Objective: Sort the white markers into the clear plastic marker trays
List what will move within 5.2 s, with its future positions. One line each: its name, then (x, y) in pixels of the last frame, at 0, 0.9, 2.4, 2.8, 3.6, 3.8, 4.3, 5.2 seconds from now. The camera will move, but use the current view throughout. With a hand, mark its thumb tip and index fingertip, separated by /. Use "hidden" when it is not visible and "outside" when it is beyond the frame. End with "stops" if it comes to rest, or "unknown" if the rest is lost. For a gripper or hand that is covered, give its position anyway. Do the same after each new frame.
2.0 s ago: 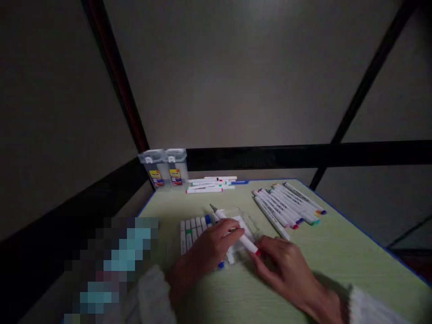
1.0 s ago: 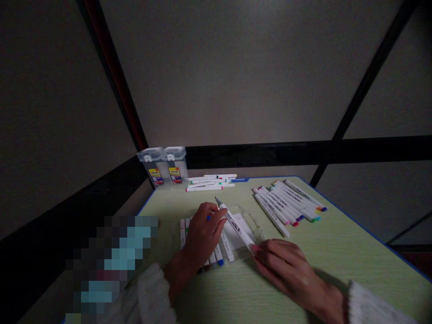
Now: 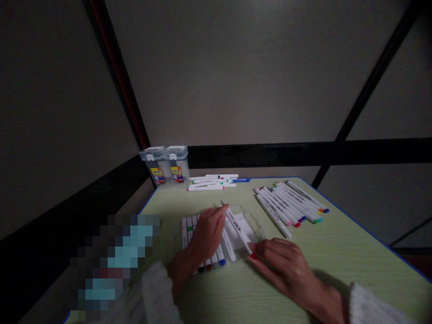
white marker with red end: (238, 230) (231, 230) (231, 232) (231, 233) (230, 233) (230, 233) (230, 233) (232, 229)
left hand: (224, 215)/(230, 206) (221, 215)/(227, 209) (221, 224)/(229, 212) (221, 224)/(229, 213) (221, 225)/(229, 214) (221, 225)/(228, 214) (221, 225)/(229, 215) (220, 225)/(225, 208)
right hand: (255, 260)/(251, 260) (245, 259)/(235, 253) (242, 261)/(237, 261) (242, 261)/(237, 261) (241, 263)/(235, 259) (241, 266)/(228, 252) (240, 260)/(232, 258) (240, 255)/(236, 258)

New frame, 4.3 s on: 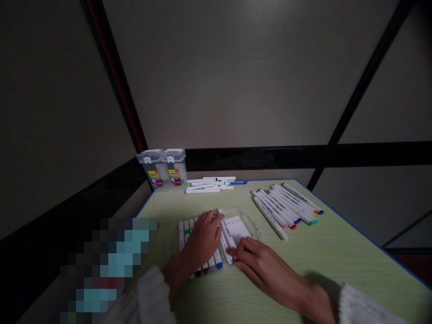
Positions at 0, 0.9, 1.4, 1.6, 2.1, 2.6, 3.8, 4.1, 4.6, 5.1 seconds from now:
white marker with red end: (227, 236) (230, 232) (241, 221) (245, 220) (250, 221) (252, 220) (259, 217) stops
left hand: (219, 228)/(227, 218) (218, 228)/(223, 211) (219, 228)/(224, 216) (219, 228)/(225, 218) (219, 228)/(224, 225) stops
right hand: (238, 263)/(230, 262) (238, 258)/(234, 261) (246, 246)/(238, 242) (249, 241)/(241, 238) (254, 238)/(247, 239) (257, 234)/(247, 231) (273, 234)/(259, 228) (273, 233)/(261, 229) (274, 235)/(261, 231) (244, 259)/(236, 246)

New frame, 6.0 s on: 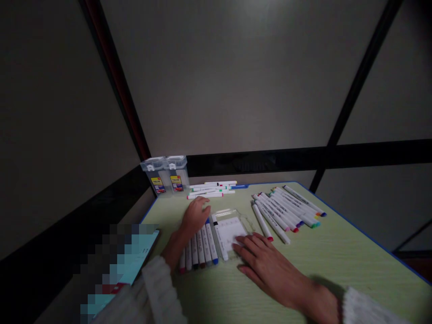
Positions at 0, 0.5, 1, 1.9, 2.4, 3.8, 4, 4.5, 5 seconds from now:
white marker with pink ends: (205, 195) (205, 195) (206, 197) (208, 201) (211, 205) (212, 203) (213, 206) (217, 215) (218, 217)
left hand: (208, 207)/(210, 202) (206, 206)/(200, 197) unknown
right hand: (241, 267)/(232, 247) (241, 269)/(232, 249) (241, 268)/(232, 249) (242, 268)/(232, 249) (242, 268)/(231, 249) (242, 269)/(232, 249) (242, 269)/(233, 243) (244, 268)/(233, 239) (246, 267)/(234, 237)

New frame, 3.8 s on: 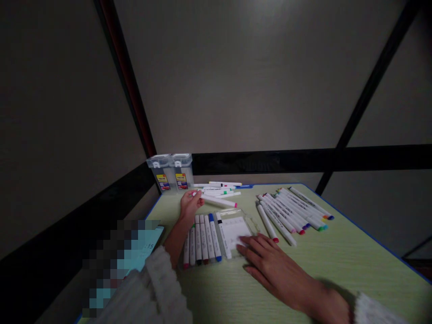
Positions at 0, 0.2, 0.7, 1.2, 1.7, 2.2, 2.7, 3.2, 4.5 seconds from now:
white marker with pink ends: (217, 201) (218, 205) (222, 213) (225, 215) (224, 216) (226, 221) (226, 227) stops
left hand: (203, 190)/(197, 192) (206, 191)/(199, 194) (213, 194)/(205, 196) (215, 195)/(207, 197) (213, 194)/(212, 194) (217, 195)/(212, 196) (222, 199)/(215, 201) (224, 202)/(215, 203) (224, 207)/(221, 206)
right hand: (246, 268)/(236, 248) (246, 268)/(237, 242) (248, 267)/(238, 238) (250, 266)/(238, 236) (249, 269)/(234, 242) (248, 272)/(232, 250) (250, 273)/(231, 256) (248, 273)/(231, 259) (248, 273)/(231, 252)

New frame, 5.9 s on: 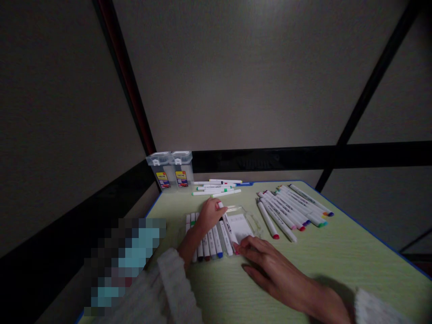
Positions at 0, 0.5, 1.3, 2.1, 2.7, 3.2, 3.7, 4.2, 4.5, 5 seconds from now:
white marker with pink ends: (229, 229) (229, 228) (229, 228) (229, 228) (229, 229) (228, 228) (229, 225) (234, 223) (241, 220) (244, 222)
left hand: (225, 208)/(224, 207) (225, 209)/(223, 206) (224, 208)/(223, 208) (227, 208)/(225, 205) (227, 208)/(226, 210) (224, 205)/(224, 201) (224, 199)/(222, 195) (230, 198)/(224, 194) (237, 202)/(230, 198) (239, 202)/(229, 200)
right hand: (248, 267)/(233, 255) (249, 265)/(237, 258) (247, 267)/(230, 249) (248, 261)/(238, 265) (247, 264)/(237, 262) (246, 265)/(237, 263) (247, 266)/(229, 250) (245, 262)/(232, 242) (253, 251)/(240, 240) (256, 250)/(243, 227)

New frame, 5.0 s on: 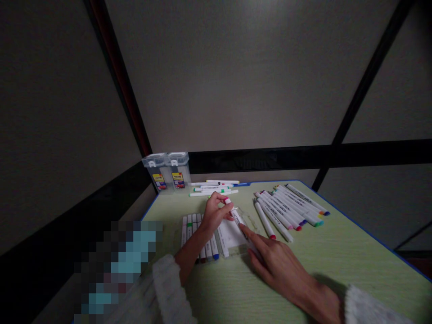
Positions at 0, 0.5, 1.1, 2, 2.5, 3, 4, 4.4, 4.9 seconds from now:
white marker with pink ends: (241, 223) (251, 215) (259, 216) (279, 213) stops
left hand: (236, 203)/(226, 201) (232, 205)/(229, 197) (228, 209)/(229, 205) (229, 210)/(230, 208) (229, 211)/(230, 211) (229, 212)/(231, 212) (218, 205)/(216, 200) (220, 207)/(216, 200) (220, 208)/(215, 205)
right hand: (253, 251)/(240, 228) (262, 242)/(252, 216) (268, 234)/(260, 215) (285, 224)/(280, 211) (282, 222)/(281, 213) (280, 220)/(280, 210) (255, 250)/(250, 253) (253, 251)/(249, 254) (253, 254)/(249, 256)

